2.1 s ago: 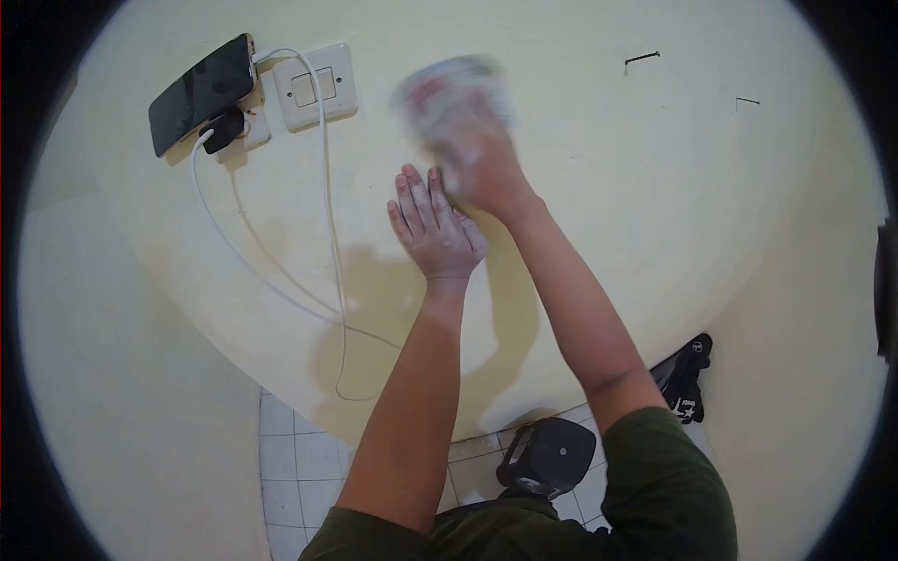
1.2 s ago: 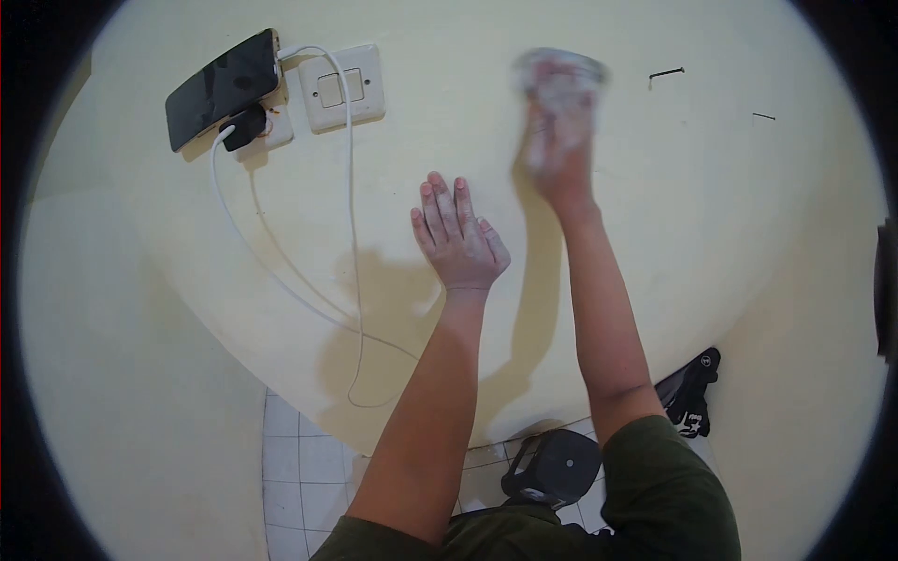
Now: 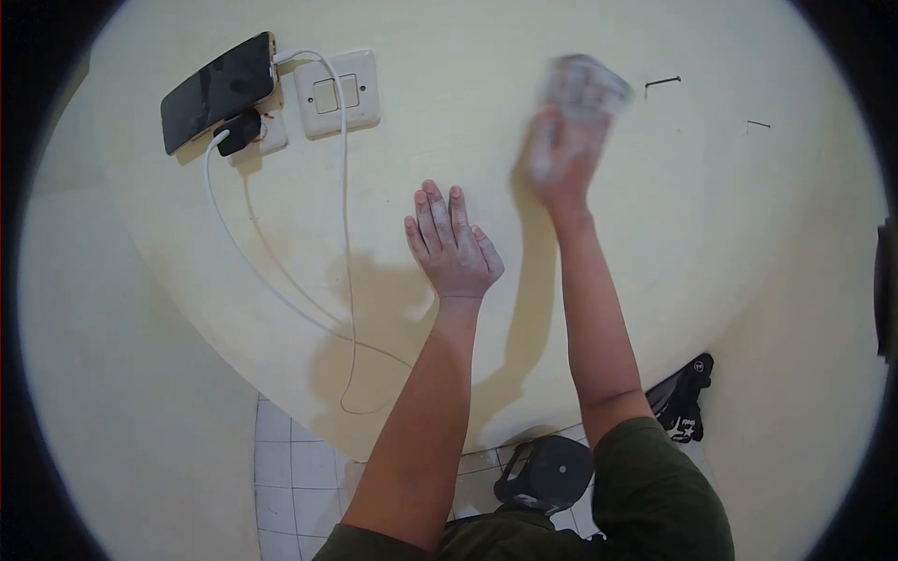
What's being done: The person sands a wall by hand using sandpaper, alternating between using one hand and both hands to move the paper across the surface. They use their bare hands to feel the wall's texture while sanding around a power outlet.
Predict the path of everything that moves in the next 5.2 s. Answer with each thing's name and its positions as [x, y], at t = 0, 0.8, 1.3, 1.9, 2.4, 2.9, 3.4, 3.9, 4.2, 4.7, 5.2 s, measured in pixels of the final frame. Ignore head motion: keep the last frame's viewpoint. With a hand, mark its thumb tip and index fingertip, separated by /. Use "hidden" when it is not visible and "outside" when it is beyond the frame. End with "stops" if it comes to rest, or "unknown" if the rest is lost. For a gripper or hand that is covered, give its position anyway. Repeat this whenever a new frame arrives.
printed sheet of sandpaper: [588, 88] [549, 73] [531, 115] [550, 134] [613, 109] [551, 121] [490, 159] [495, 175] [488, 161] [563, 162] [509, 107]
right hand: [524, 116]/[544, 70] [496, 122]/[496, 68] [511, 180]/[512, 121] [516, 205]/[519, 145] [561, 136]/[598, 97] [523, 181]/[524, 127] [598, 181]/[596, 139] [654, 155]/[661, 120] stops

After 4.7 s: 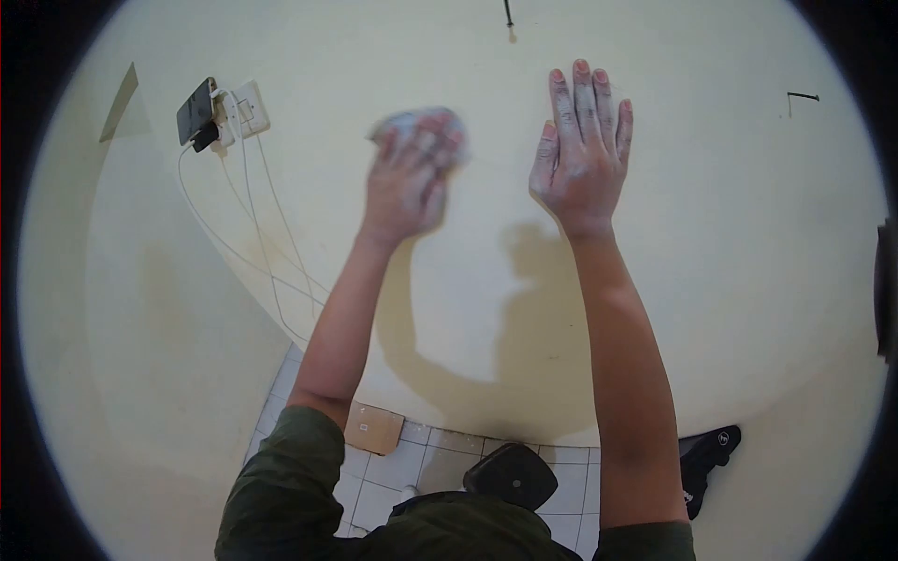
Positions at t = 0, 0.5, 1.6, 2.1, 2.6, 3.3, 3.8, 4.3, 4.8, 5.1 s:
printed sheet of sandpaper: [418, 139] [321, 101] [319, 60] [416, 81] [352, 104] [317, 84] [453, 64] [427, 47] [330, 49] [344, 57]
left hand: [432, 167]/[447, 132] [355, 95]/[337, 70] [367, 76]/[358, 41] [435, 121]/[441, 75] [382, 127]/[367, 92] [362, 89]/[349, 65] [437, 100]/[443, 62] [452, 92]/[458, 46] [377, 66]/[369, 22] [401, 77]/[396, 34]
right hand: [554, 127]/[554, 73] [557, 127]/[557, 73] [558, 129]/[558, 73] [559, 129]/[558, 72] [557, 129]/[558, 73] [559, 130]/[559, 75] [558, 132]/[558, 77] [557, 132]/[560, 75] [563, 132]/[592, 73] [564, 133]/[589, 76]

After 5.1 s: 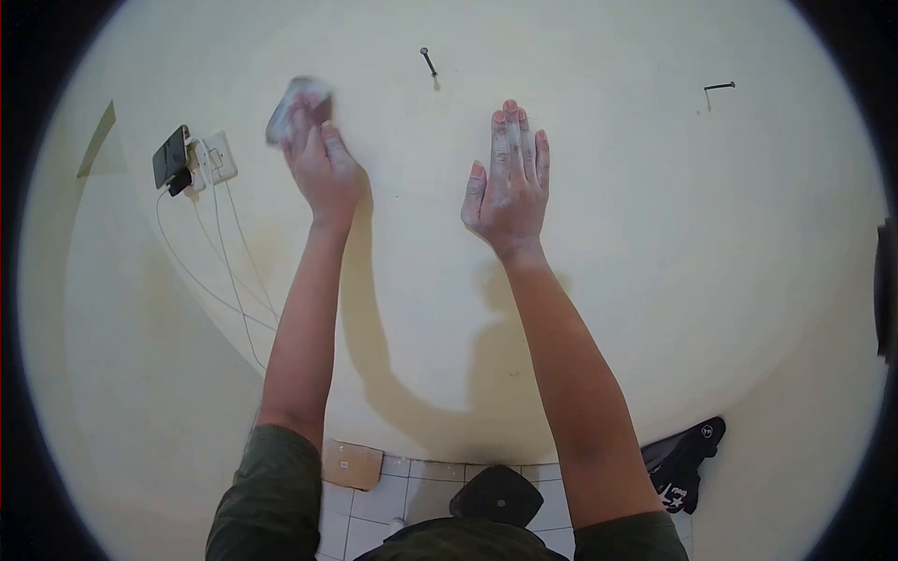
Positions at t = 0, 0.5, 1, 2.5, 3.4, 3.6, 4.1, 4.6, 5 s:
printed sheet of sandpaper: [299, 112] [427, 132] [349, 107] [406, 144] [362, 134] [310, 144] [268, 160] [261, 156] [276, 140]
left hand: [347, 127]/[342, 90] [393, 151]/[405, 109] [364, 146]/[367, 113] [317, 224]/[320, 184] [307, 239]/[296, 201] [308, 239]/[296, 201] [299, 240]/[274, 212] stops
right hand: [485, 165]/[502, 111] [483, 164]/[497, 111] [481, 164]/[494, 113] [390, 190]/[394, 136] [342, 178]/[349, 130] [302, 192]/[297, 144] [278, 202]/[257, 174] [278, 184]/[248, 162] [295, 172]/[264, 161]

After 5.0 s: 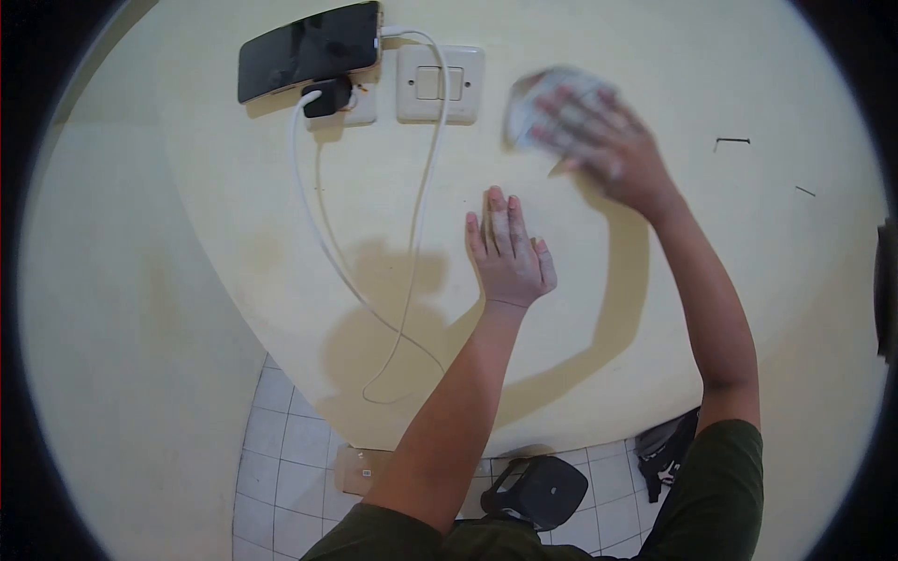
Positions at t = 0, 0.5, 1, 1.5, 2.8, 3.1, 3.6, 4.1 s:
printed sheet of sandpaper: [558, 109] [607, 48] [555, 89] [551, 75] [713, 169] [715, 173] [564, 154] [680, 154]
left hand: [535, 239]/[504, 196] [535, 240]/[507, 196] [535, 238]/[505, 193] [534, 238]/[503, 194] [542, 239]/[523, 188] stops
right hand: [567, 159]/[533, 127] [546, 74]/[590, 23] [497, 122]/[538, 50] [547, 113]/[506, 73] [660, 172]/[679, 142] [665, 175]/[684, 146] [573, 187]/[567, 143] [633, 170]/[652, 132]

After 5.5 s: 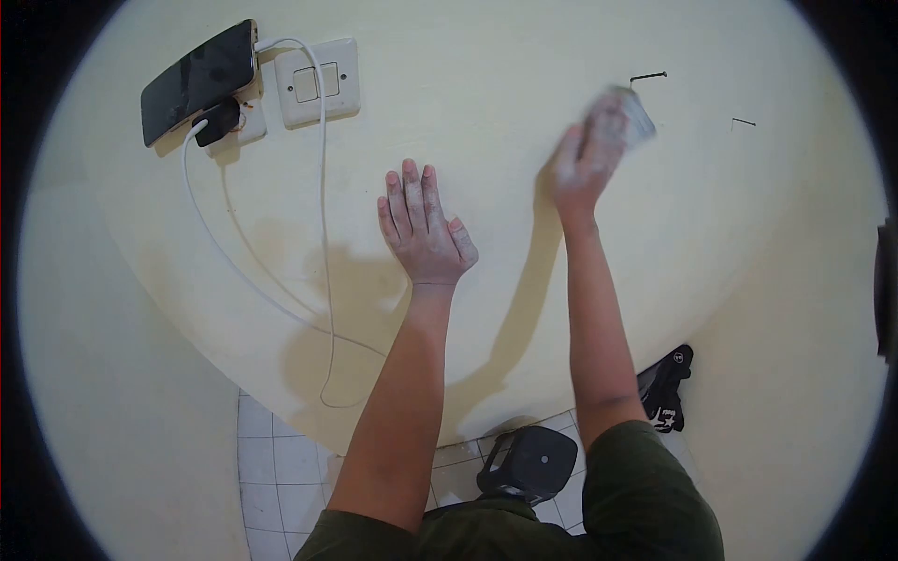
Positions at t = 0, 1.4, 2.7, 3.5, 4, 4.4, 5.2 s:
printed sheet of sandpaper: [622, 118] [486, 129] [556, 119] [471, 99] [572, 97] [611, 142] [465, 134]
left hand: [451, 213]/[423, 166] [526, 169]/[500, 128] [575, 153]/[564, 119] [513, 108]/[493, 77] [579, 133]/[583, 99] [607, 173]/[622, 151] [483, 167]/[480, 137]
right hand: [564, 129]/[601, 98] [650, 153]/[660, 121] stops

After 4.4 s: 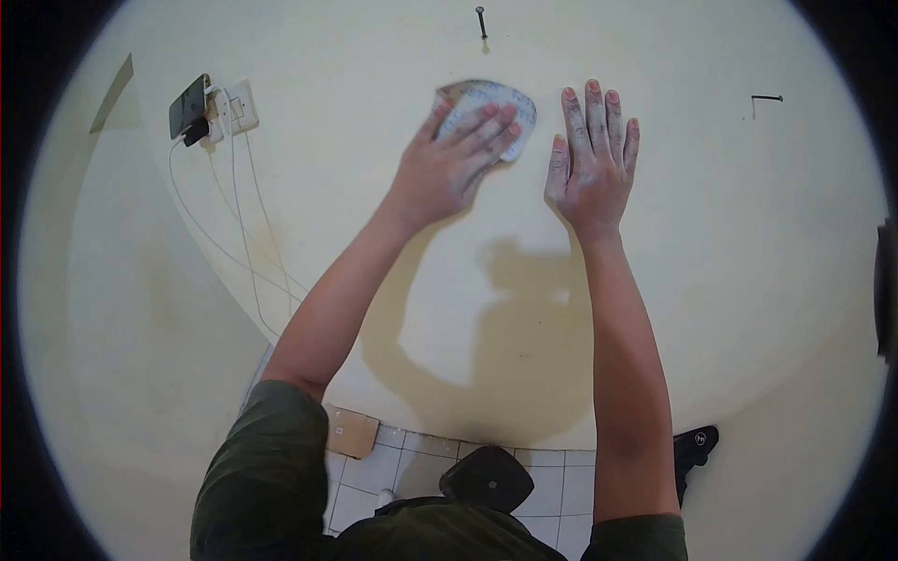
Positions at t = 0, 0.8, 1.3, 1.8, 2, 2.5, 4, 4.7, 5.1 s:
printed sheet of sandpaper: [485, 121] [319, 132] [274, 187] [356, 159] [307, 142] [351, 91] [431, 98] [367, 168] [342, 162]
left hand: [480, 159]/[510, 130] [341, 158]/[338, 132] [300, 176]/[287, 164] [366, 188]/[364, 158] [346, 163]/[335, 135] [373, 125]/[366, 90] [436, 125]/[444, 84] [399, 195]/[389, 162] [372, 181]/[353, 150]
right hand: [564, 136]/[566, 89] [565, 138]/[566, 88] [522, 144]/[568, 98] [521, 154]/[560, 106] [524, 153]/[561, 107] [523, 156]/[558, 109] [524, 160]/[555, 115] unknown

